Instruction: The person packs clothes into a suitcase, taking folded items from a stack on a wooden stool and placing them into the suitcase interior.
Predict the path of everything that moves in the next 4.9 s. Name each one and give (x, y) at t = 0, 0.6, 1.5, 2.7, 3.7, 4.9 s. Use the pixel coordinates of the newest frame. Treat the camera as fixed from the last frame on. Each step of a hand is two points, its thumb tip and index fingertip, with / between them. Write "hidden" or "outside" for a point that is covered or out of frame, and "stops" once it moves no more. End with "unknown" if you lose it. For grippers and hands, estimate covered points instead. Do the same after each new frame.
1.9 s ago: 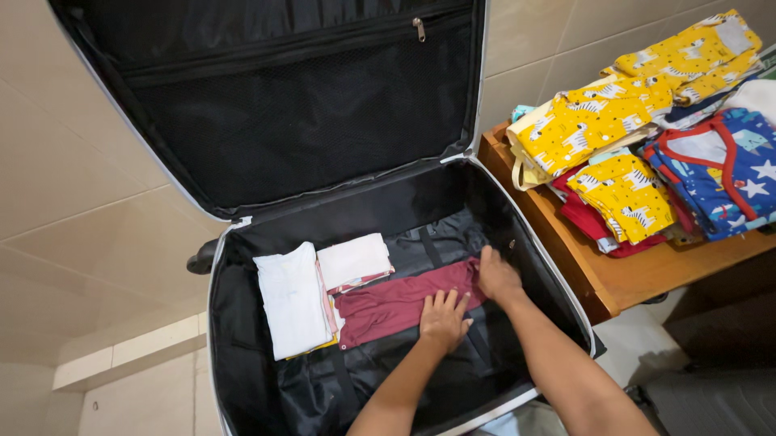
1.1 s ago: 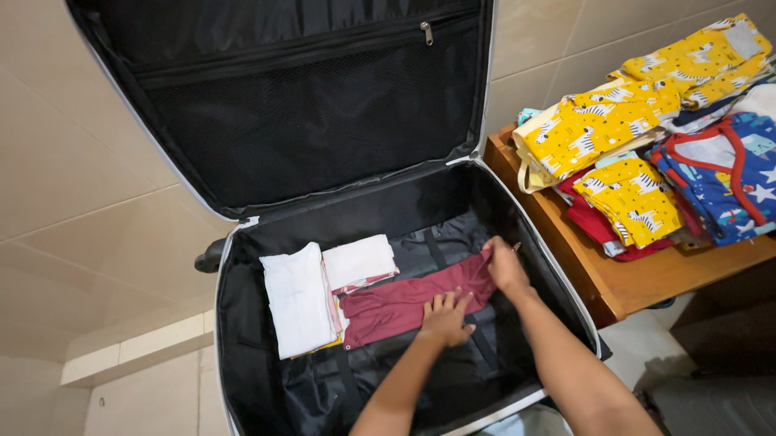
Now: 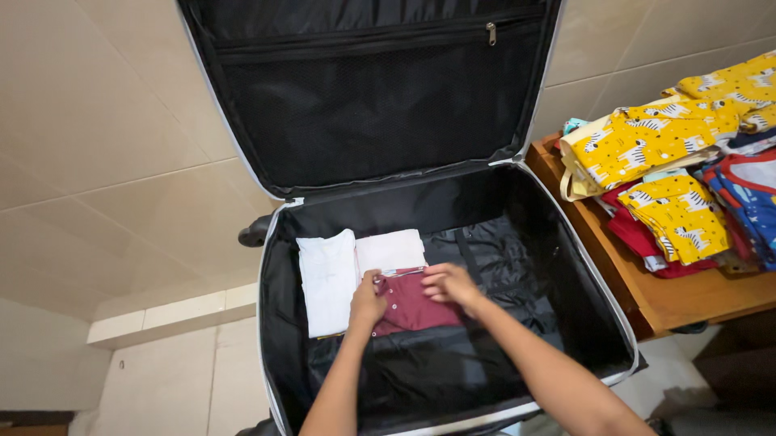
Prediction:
maroon baby garment: (412, 305) (412, 299) (383, 278) (337, 281) (330, 274) (336, 273)
left hand: (385, 296)/(378, 273) (375, 300)/(374, 284) (379, 265)/(386, 259) (327, 286)/(320, 272) (331, 296)/(314, 277) (394, 254)/(376, 229)
right hand: (438, 281)/(428, 272) (434, 298)/(434, 293) (398, 299)/(401, 292) (357, 312)/(345, 258) (356, 307)/(351, 270) (429, 280)/(428, 246)

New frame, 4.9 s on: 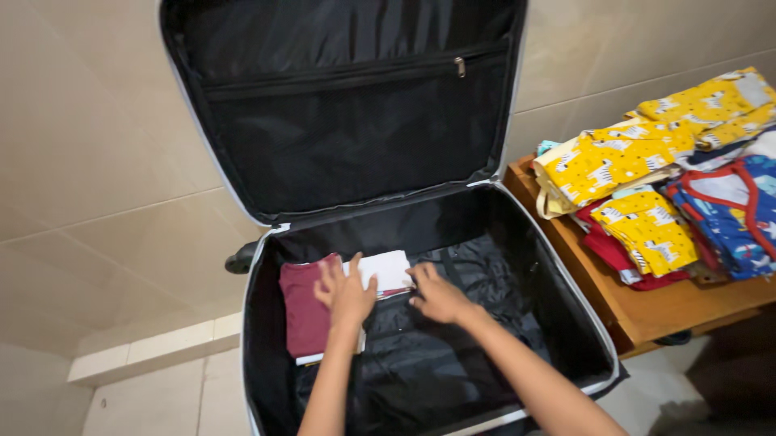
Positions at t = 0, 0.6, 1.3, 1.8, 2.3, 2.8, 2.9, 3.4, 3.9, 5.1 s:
blue star-print baby shirt with red trim: (731, 212) (731, 212) (724, 210) (728, 211) (663, 223) (490, 226) (462, 234) (424, 267) (428, 306) (424, 325)
left hand: (375, 278)/(357, 254) (543, 248)/(531, 223) (709, 264)/(705, 253) (699, 249)/(692, 243) (648, 222)/(646, 208) (486, 237)/(489, 224) (458, 250)/(468, 232) (396, 267)/(377, 250) (391, 330)/(388, 314) (392, 334)/(389, 318)
right hand: (410, 301)/(408, 268) (542, 252)/(556, 212) (723, 248)/outside (723, 239)/(720, 244) (678, 260)/(683, 240) (512, 261)/(544, 228) (478, 277)/(496, 227) (455, 253)/(440, 248) (470, 288)/(468, 279) (469, 278)/(479, 273)

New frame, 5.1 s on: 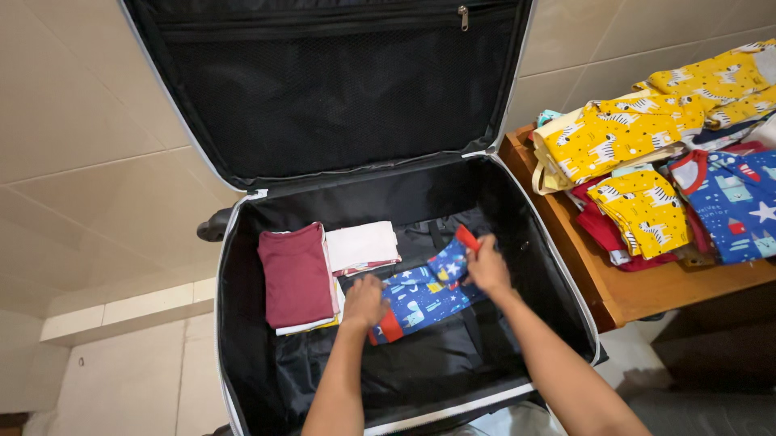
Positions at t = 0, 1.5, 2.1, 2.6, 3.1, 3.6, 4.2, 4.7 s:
blue star-print baby shirt with red trim: (420, 296) (423, 293) (427, 295) (424, 297) (393, 305) (393, 305) (396, 299) (371, 297)
left hand: (386, 303)/(383, 287) (404, 297)/(405, 283) (402, 320)/(398, 300) (431, 288)/(432, 294) (383, 292)/(373, 277) (359, 309)/(350, 298) (377, 301)/(372, 308) (340, 295)/(332, 286)
right hand: (469, 250)/(479, 245) (457, 265)/(459, 247) (455, 282)/(481, 263) (448, 273)/(455, 250) (413, 298)/(407, 277) (416, 296)/(427, 286) (421, 310)/(409, 294) (391, 300)/(391, 292)

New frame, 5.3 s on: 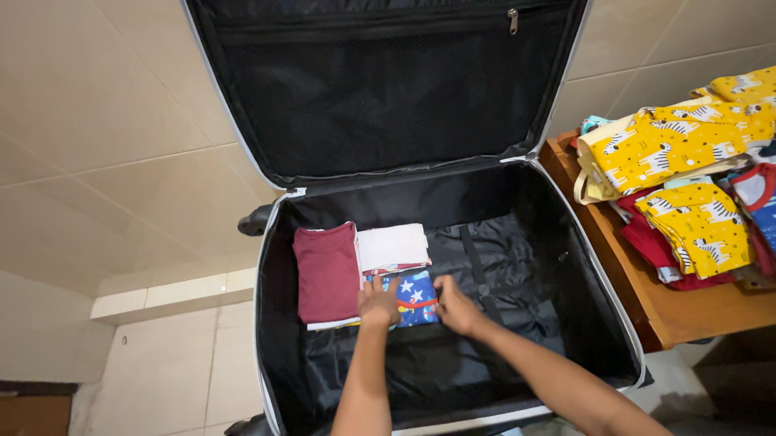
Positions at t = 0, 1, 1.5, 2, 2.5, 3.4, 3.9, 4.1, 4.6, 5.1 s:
small yellow zebra-print garment: (695, 226) (695, 226) (695, 226) (695, 226) (697, 217) (711, 235) (666, 203) (620, 208) (480, 232) (450, 248)
left hand: (396, 320)/(396, 278) (417, 322)/(407, 282) (442, 245)/(435, 244) (555, 224)/(546, 226) (684, 251)/(671, 244) (683, 241)/(665, 239) (632, 232)/(653, 230) (577, 231)/(588, 221) (436, 243)/(443, 226) (413, 248)/(419, 234)
right hand: (434, 306)/(437, 283) (435, 323)/(423, 284) (465, 264)/(459, 246) (561, 247)/(560, 231) (687, 266)/(729, 233) outside/(756, 239) outside/(755, 187) (745, 219)/(696, 185) (561, 218)/(528, 218) (515, 247)/(503, 243)

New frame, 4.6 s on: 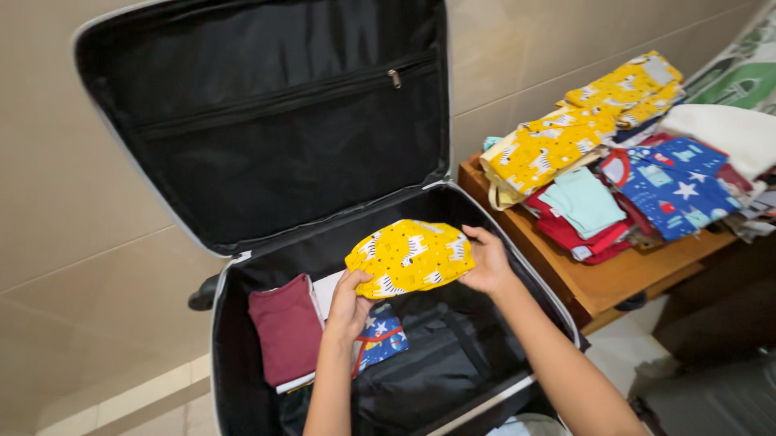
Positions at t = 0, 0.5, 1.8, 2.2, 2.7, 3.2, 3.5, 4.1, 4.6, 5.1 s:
small yellow zebra-print garment: (410, 257) (389, 277) (370, 290) (367, 290) (374, 281) (387, 284) (391, 279) (368, 282) (340, 282) (328, 283)
left hand: (367, 275)/(371, 259) (350, 286)/(354, 272) (341, 285)/(341, 273) (321, 284)/(327, 284) (342, 289)/(343, 280) (383, 281)/(380, 279) (384, 284)/(384, 273) (373, 287)/(347, 263) (331, 302)/(336, 301) (340, 315)/(323, 310)
right hand: (466, 228)/(441, 234) (442, 261)/(432, 262) (418, 278)/(416, 276) (421, 281)/(421, 267) (408, 279)/(401, 250) (392, 290)/(383, 267) (411, 270)/(395, 253) (386, 287)/(380, 280) (361, 271)/(356, 271) (331, 308)/(317, 284)

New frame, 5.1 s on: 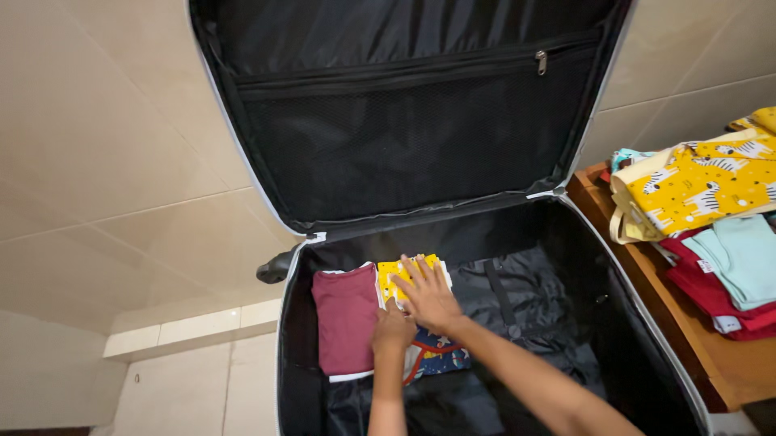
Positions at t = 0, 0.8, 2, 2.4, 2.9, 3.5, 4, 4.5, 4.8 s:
mint green baby garment: (740, 258) (740, 258) (740, 258) (731, 259) (707, 272) (646, 292) (518, 296) (480, 301) (464, 293)
left hand: (409, 313)/(391, 301) (414, 299)/(396, 284) (679, 309)/(674, 279) (721, 320)/(701, 298) (690, 286)/(702, 293) (616, 265)/(665, 274) (487, 279)/(524, 279) (448, 281)/(478, 278) (460, 300)/(466, 277)
right hand: (404, 306)/(395, 277) (433, 356)/(416, 309) (737, 318)/(759, 288) (733, 316)/(752, 291) (734, 320)/(748, 310) (649, 354)/(656, 340) (526, 352)/(528, 336) (485, 352)/(488, 341) (493, 323)/(497, 300)

